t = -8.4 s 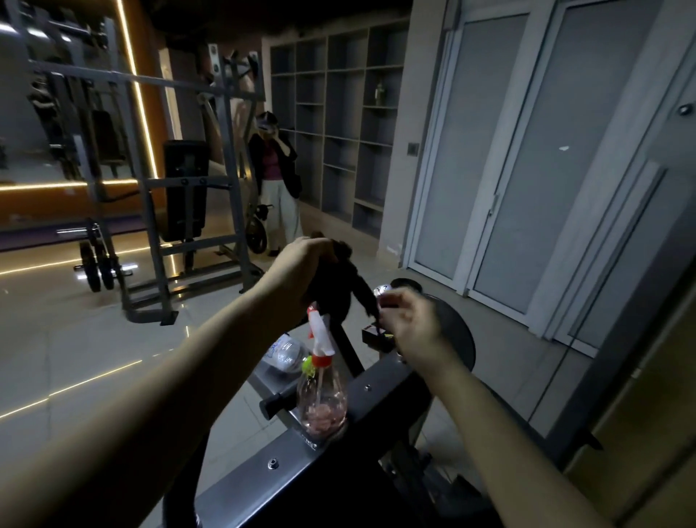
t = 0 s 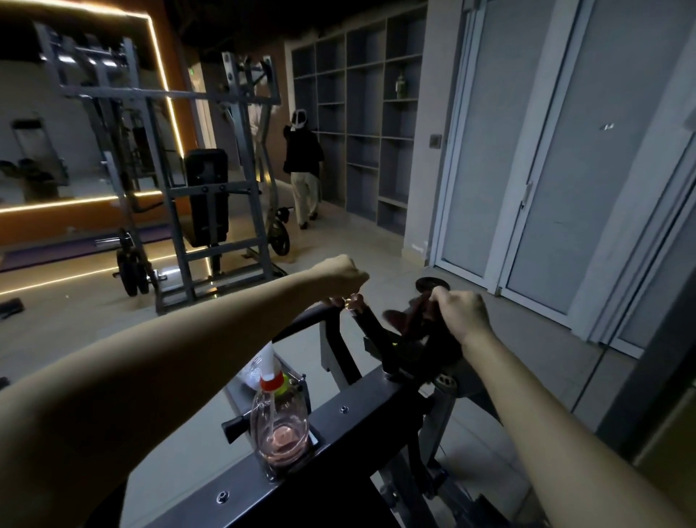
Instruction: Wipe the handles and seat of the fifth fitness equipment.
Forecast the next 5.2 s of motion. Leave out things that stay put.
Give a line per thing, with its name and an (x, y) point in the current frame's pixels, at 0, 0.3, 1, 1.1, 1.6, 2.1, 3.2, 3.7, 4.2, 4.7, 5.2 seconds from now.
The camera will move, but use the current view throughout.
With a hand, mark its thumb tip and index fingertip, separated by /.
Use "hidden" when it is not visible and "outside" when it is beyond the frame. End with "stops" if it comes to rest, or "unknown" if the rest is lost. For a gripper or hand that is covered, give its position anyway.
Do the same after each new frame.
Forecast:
dark cleaning cloth: (422, 332) (379, 338) (368, 348) (361, 336) (381, 353) (386, 341) (374, 330) (381, 348) (384, 349) (385, 359) (390, 355)
right hand: (433, 292)/(438, 311) (377, 312)/(367, 315) (356, 335)/(355, 330) (351, 323)/(355, 324) (368, 345)/(360, 330) (366, 350)/(403, 329) (357, 329)/(370, 327) (373, 356)/(373, 344) (393, 368)/(380, 353) (381, 376)/(391, 348) (399, 373)/(391, 363)

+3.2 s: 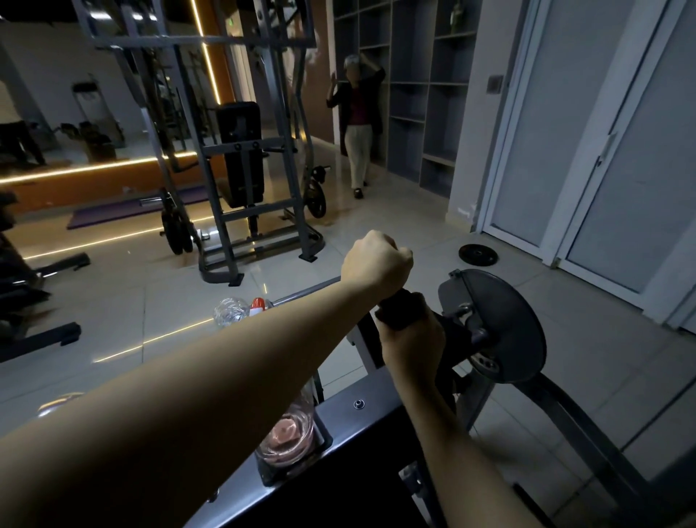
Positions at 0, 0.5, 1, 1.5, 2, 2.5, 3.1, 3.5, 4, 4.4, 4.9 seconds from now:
dark cleaning cloth: (400, 312) (408, 335) (411, 335) (412, 347) (419, 344) (417, 348) (388, 304) (403, 321) (385, 311) (402, 329) (407, 369)
left hand: (400, 249)/(395, 267) (401, 252)/(393, 265) (402, 253)/(398, 267) (403, 254)/(401, 269) (402, 252)/(394, 270) (403, 252)/(396, 270) (395, 242)/(392, 259) (392, 250)/(390, 265) (392, 248)/(389, 263) stops
right hand: (379, 310)/(395, 309) (398, 343)/(399, 329) (422, 360)/(407, 340) (406, 366)/(421, 334) (429, 366)/(419, 353) (407, 353)/(427, 338) (362, 298)/(381, 286) (397, 335)/(408, 327) (364, 299)/(379, 297) (388, 340)/(406, 324) (406, 372)/(424, 343)

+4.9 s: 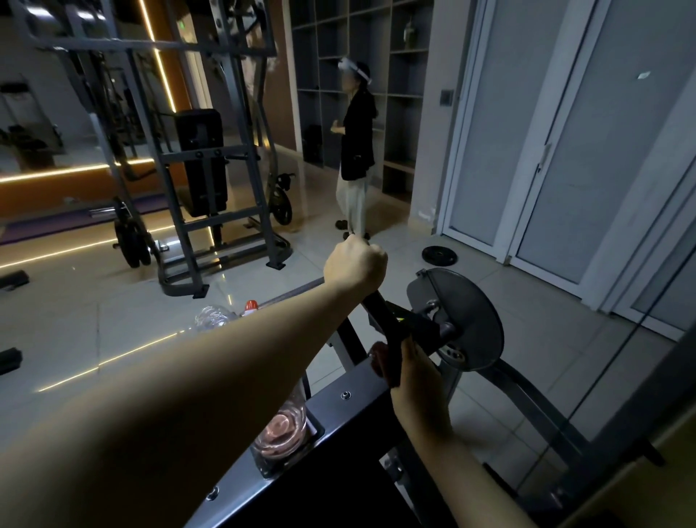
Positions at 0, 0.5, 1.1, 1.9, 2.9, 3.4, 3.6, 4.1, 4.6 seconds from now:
clear pink spray bottle with white and red nozzle: (282, 420) (282, 420) (282, 420) (246, 428) outside outside outside outside outside
dark cleaning cloth: (387, 359) (389, 360) (408, 443) outside outside outside outside outside outside
left hand: (367, 250)/(364, 261) (367, 247)/(367, 261) (436, 329)/(410, 330) outside outside outside outside outside outside
right hand: (387, 362)/(401, 334) (384, 389)/(407, 345) (424, 378)/(403, 383) (214, 423)/(282, 338) outside outside outside outside outside

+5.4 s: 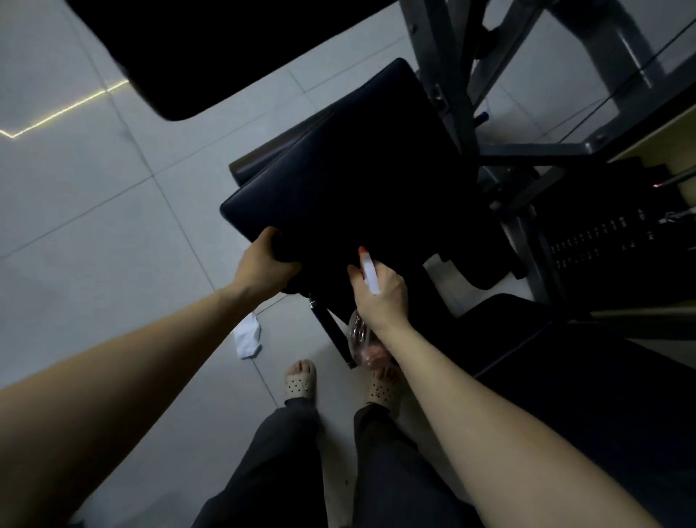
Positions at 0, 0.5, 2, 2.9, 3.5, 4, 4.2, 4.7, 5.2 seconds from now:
clear pink spray bottle with white and red nozzle: (371, 324) (314, 368) (253, 360) (253, 364) (262, 342) (290, 340) (295, 337) (266, 369) (264, 364)
dark cleaning cloth: (289, 265) (258, 263) (227, 275) (231, 287) (240, 237) (251, 215) (252, 216) (236, 219) (245, 268)
left hand: (296, 263)/(290, 237) (260, 267)/(262, 240) (228, 270)/(222, 251) (232, 279)/(222, 263) (241, 224)/(232, 207) (255, 209)/(244, 197) (254, 208)/(242, 198) (237, 208)/(226, 195) (235, 250)/(238, 252)
right hand: (353, 268)/(359, 252) (322, 311)/(337, 298) (259, 308)/(264, 321) (250, 309)/(258, 303) (273, 282)/(276, 280) (309, 265)/(310, 267) (316, 259)/(320, 246) (269, 285)/(279, 303) (268, 288)/(278, 296)

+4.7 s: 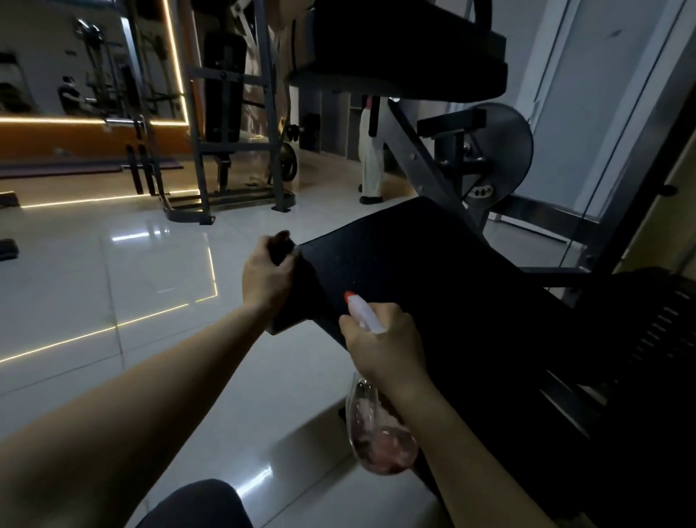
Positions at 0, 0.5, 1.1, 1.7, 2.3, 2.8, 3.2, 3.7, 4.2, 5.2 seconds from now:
clear pink spray bottle with white and red nozzle: (377, 405) (359, 422) outside outside outside outside outside hidden hidden hidden
dark cleaning cloth: (286, 272) (279, 347) (264, 456) (284, 486) (270, 494) (298, 470) (311, 393) (389, 288) (340, 264) (335, 247)
left hand: (297, 247)/(283, 242) (274, 314)/(277, 318) (281, 418)/(277, 437) (274, 477)/(285, 471) (278, 478)/(271, 475) (287, 460)/(280, 463) (304, 385)/(319, 362) (279, 255)/(277, 256) (280, 245)/(290, 267) (287, 247)/(293, 266)
right hand: (346, 310)/(359, 340) (338, 326)/(348, 348) (296, 456)/(315, 465) outside/(315, 527) outside (323, 486)/(323, 478) (335, 355)/(303, 368) (390, 283)/(396, 278) (324, 261)/(335, 253) (332, 260)/(326, 243)

